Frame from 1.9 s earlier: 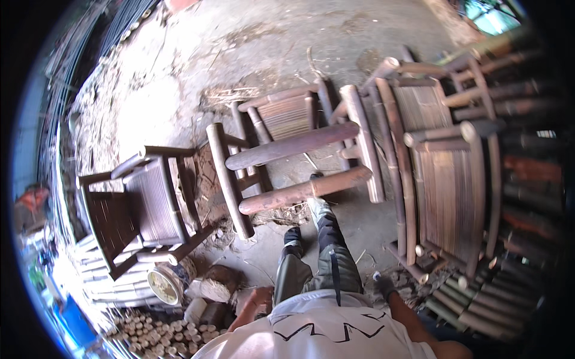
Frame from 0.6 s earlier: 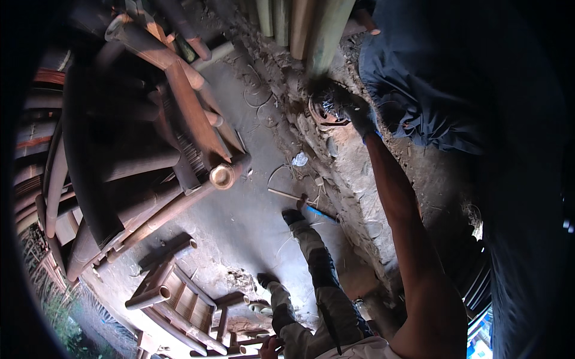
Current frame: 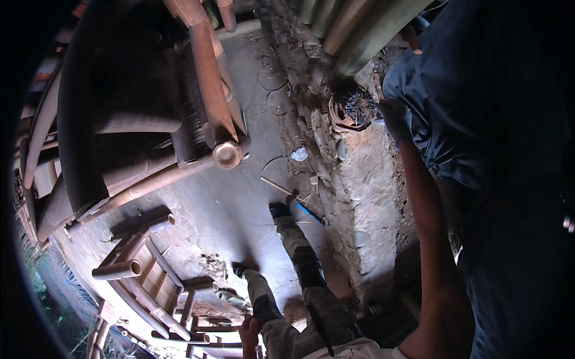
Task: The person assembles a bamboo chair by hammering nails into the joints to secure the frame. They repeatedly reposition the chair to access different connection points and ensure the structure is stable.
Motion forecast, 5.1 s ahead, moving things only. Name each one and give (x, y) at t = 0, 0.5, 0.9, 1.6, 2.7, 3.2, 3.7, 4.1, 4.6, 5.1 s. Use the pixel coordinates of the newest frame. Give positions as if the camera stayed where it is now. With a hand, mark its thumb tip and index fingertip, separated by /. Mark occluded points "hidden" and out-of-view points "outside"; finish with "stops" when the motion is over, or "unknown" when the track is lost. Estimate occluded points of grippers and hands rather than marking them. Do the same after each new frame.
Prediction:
claw hammer with blue handle: (305, 210) (305, 210) (305, 210) (305, 210) (305, 210) (305, 210) (305, 210) (305, 210) (284, 263) (245, 352)
round brown bowl of nails: (352, 109) (352, 109) (352, 109) (352, 109) (346, 119) (228, 151) (247, 136) (247, 136) hidden hidden
left hand: (252, 319)/(254, 317) (304, 149)/(332, 139) (289, 205)/(302, 207) (258, 249)/(262, 265) (277, 292)/(284, 300) (273, 295)/(284, 293) (307, 352)/(325, 344) (308, 307)/(317, 301) (269, 279)/(274, 276) (264, 325)/(270, 315)
right hand: (378, 105)/(379, 104) (409, 122)/(406, 118) (313, 264)/(303, 239) (345, 135)/(345, 121) (347, 123)/(347, 108) (228, 169)/(207, 137) (277, 136)/(269, 110) (312, 195)/(315, 182) (321, 194)/(325, 189) (260, 340)/(249, 333)

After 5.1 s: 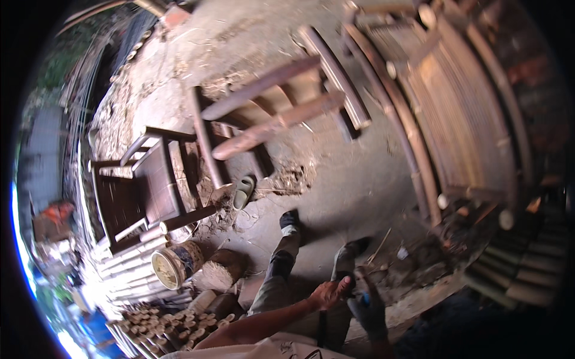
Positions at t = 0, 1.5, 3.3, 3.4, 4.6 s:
claw hammer with blue handle: (365, 294) (245, 156) (241, 111) (243, 109) (244, 99)
small bunch of metal nails: hidden (177, 175) hidden hidden (224, 131)
left hand: (345, 287)/(346, 286) (167, 171)/(185, 173) (214, 124)/(213, 127) (217, 123)/(216, 126) (224, 128)/(225, 130)
right hand: (354, 296)/(359, 283) (202, 173)/(198, 185) (224, 122)/(226, 119) stops

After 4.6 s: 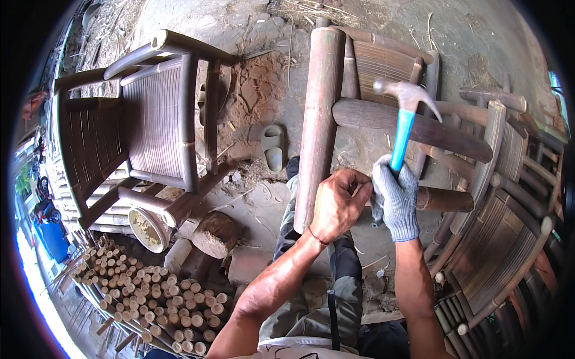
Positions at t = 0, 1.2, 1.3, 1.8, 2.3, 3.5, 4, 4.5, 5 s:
claw hammer with blue handle: (403, 131) (379, 153) (355, 138) (434, 187) (369, 126) (422, 245) (494, 227) (499, 206) (482, 221)
bamboo chair with open two-rail backrest: (386, 130) (386, 130) (386, 130) (390, 127) (392, 129) (392, 124) (392, 124) (407, 130) (417, 136)
small bunch of metal nails: (364, 185) (324, 107) (319, 108) hidden hidden hidden hidden hidden hidden
left hand: (371, 185)/(364, 181) (327, 109)/(323, 107) (327, 111)/(322, 107) (334, 134)/(302, 117) (335, 135)/(303, 120) (427, 262)/(416, 263) (471, 256)/(469, 250) (461, 124)/(457, 121) (455, 118)/(452, 117)
right hand: (378, 169)/(375, 169) (364, 174)/(370, 170) (363, 171)/(370, 170) (383, 175)/(379, 178) (367, 161)/(370, 166) (419, 270)/(421, 267) (480, 248)/(474, 251) (497, 210)/(493, 214) (478, 230)/(475, 226)

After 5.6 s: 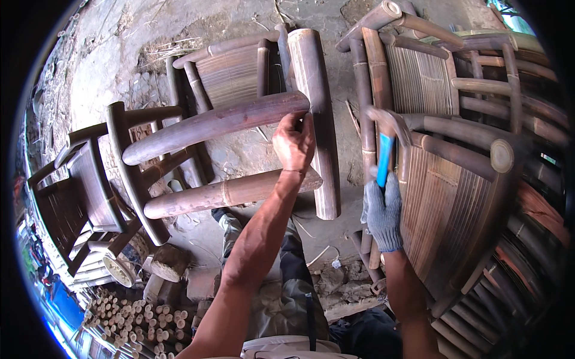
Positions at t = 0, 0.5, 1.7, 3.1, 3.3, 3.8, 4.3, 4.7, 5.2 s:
claw hammer with blue handle: (385, 154) (341, 121) (375, 120) (359, 129) (346, 135) (391, 161) (359, 125) (355, 170) (258, 296)
left hand: (306, 114)/(302, 113) (312, 111)/(306, 110) (321, 120)/(318, 115) (286, 120)/(271, 94) unknown
right hand: (371, 184)/(371, 173) (347, 148)/(351, 150) (356, 155)/(352, 150) (356, 159)/(356, 160) (356, 155)/(359, 163) (355, 160)/(359, 165) (351, 150)/(362, 155) (333, 199)/(338, 194) (256, 317)/(267, 314)

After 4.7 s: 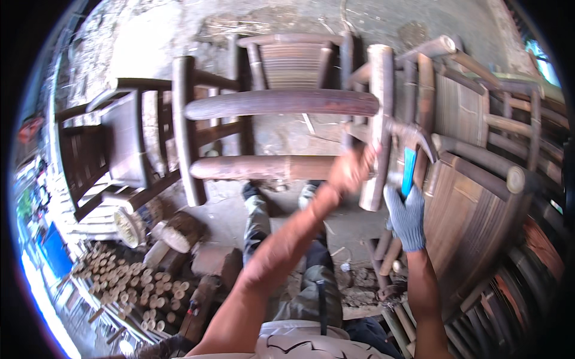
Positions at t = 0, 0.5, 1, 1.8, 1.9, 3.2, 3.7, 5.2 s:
claw hammer with blue handle: (409, 167) (294, 270) (241, 300) (254, 218) (246, 202) (219, 180) (203, 184) (224, 178)
small bunch of metal nails: hidden hidden hidden (231, 234) (226, 228) (183, 161) (187, 165) (194, 158)
left hand: (375, 149)/(369, 153) (288, 284)/(290, 287) (226, 310)/(241, 309) (235, 238)/(235, 234) (222, 220)/(223, 217) (185, 161)/(185, 158) (189, 166)/(189, 163) (195, 161)/(194, 157)
right hand: (388, 187)/(390, 185) (285, 291)/(296, 290) (232, 315)/(244, 314) (243, 235)/(244, 236) (241, 222)/(240, 217) (228, 200)/(227, 183) (218, 204)/(209, 191) (228, 203)/(231, 183)

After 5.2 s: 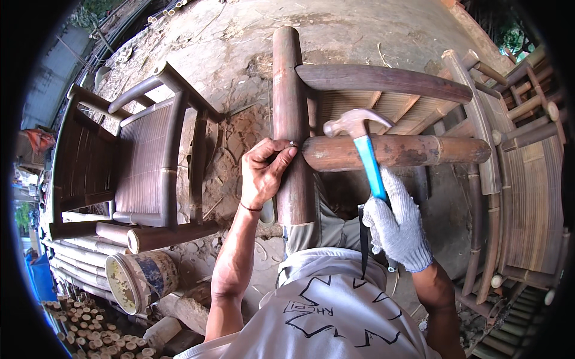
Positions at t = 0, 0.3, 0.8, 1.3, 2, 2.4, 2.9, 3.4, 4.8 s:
claw hammer with blue handle: (367, 157) (324, 154) (367, 159) (304, 80) (355, 143) (343, 147) (442, 132) (380, 147) (508, 198)
left hand: (294, 150)/(292, 146) (296, 151)/(293, 147) (265, 165)/(292, 163) (269, 168)/(300, 153) (274, 160)/(307, 152) (277, 162)/(303, 154) (280, 163)/(305, 156) (279, 186)/(308, 180) (485, 170)/(485, 165)
right hand: (373, 204)/(375, 170) (362, 201)/(354, 155) (384, 190)/(379, 151) (264, 133)/(263, 122) (371, 190)/(374, 150) (371, 177)/(376, 166) (388, 171)/(391, 164) (375, 188)/(380, 189) (498, 219)/(496, 208)

